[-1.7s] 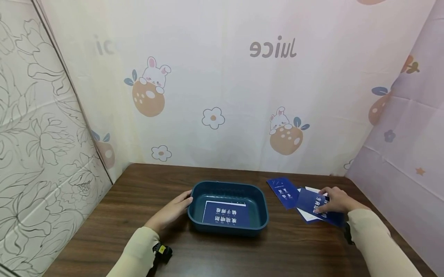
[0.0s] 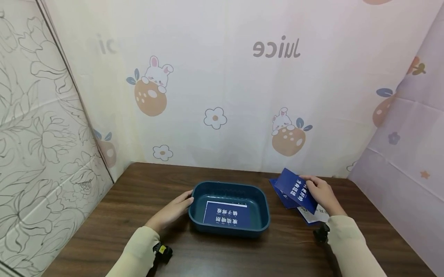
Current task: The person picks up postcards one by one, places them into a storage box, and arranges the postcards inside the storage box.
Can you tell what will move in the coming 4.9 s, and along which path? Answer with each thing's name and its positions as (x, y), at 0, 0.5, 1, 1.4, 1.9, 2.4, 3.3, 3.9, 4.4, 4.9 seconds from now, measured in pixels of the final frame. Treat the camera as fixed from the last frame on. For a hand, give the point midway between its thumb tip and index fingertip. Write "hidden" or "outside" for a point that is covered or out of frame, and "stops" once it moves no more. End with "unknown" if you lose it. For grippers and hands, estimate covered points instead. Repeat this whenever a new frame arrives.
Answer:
navy postcard with bold white text: (297, 191) (282, 183) (270, 181) (253, 184) (241, 193) (233, 202) (228, 210) (228, 210) stops
right hand: (312, 179) (300, 174) (291, 172) (273, 175) (259, 183) (247, 189) (241, 194) (241, 197) (243, 195) (254, 188)

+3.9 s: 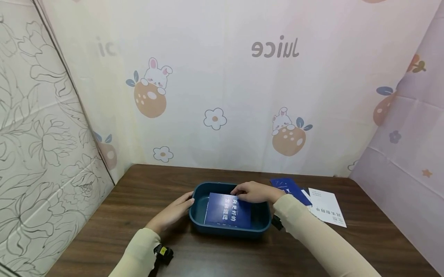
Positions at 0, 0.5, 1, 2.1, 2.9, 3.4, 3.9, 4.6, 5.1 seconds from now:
right hand: (241, 197) (244, 196) (254, 188) (286, 187) (301, 191) (303, 191) (303, 191) (304, 191) (306, 187)

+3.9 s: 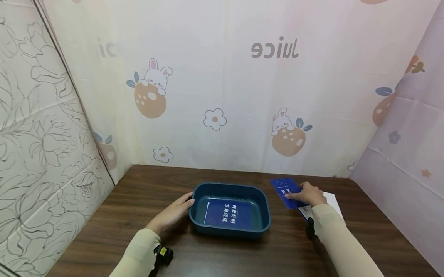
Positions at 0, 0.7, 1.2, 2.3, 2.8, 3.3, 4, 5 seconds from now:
blue postcard with shooting stars: (289, 193) (290, 191) (289, 189) (287, 184) (279, 184) (271, 187) (254, 188) (234, 202)
right hand: (303, 191) (304, 192) (306, 188) (305, 176) (294, 173) (287, 175) (269, 174) (243, 189)

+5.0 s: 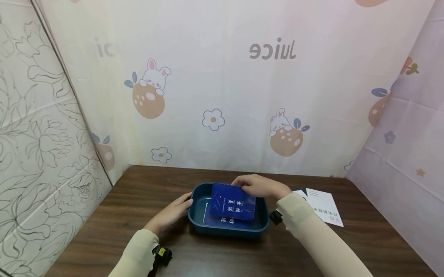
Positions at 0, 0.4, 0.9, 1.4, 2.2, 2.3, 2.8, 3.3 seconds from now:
blue postcard with shooting stars: (232, 202) (228, 207) (229, 210) (228, 209) (226, 214) stops
right hand: (242, 189) (238, 193) (237, 195) (238, 193) (251, 181) (254, 180) (278, 179) (307, 188)

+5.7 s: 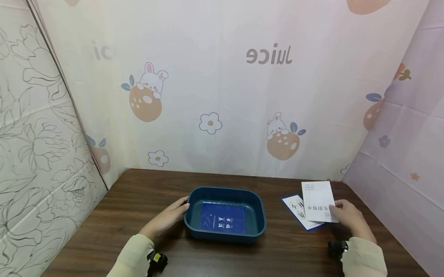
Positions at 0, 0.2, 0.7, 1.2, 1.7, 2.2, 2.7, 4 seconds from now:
white postcard with gray text: hidden (318, 198) (316, 189) (309, 179) (292, 178) (267, 181) (253, 187) (228, 206)

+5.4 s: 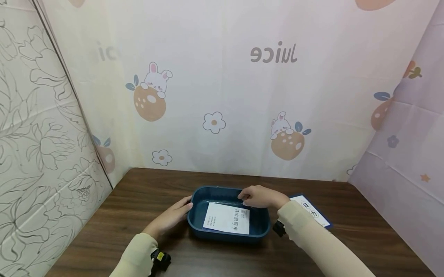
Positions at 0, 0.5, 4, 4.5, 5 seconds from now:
right hand: (248, 203) (250, 196) (323, 214) unknown

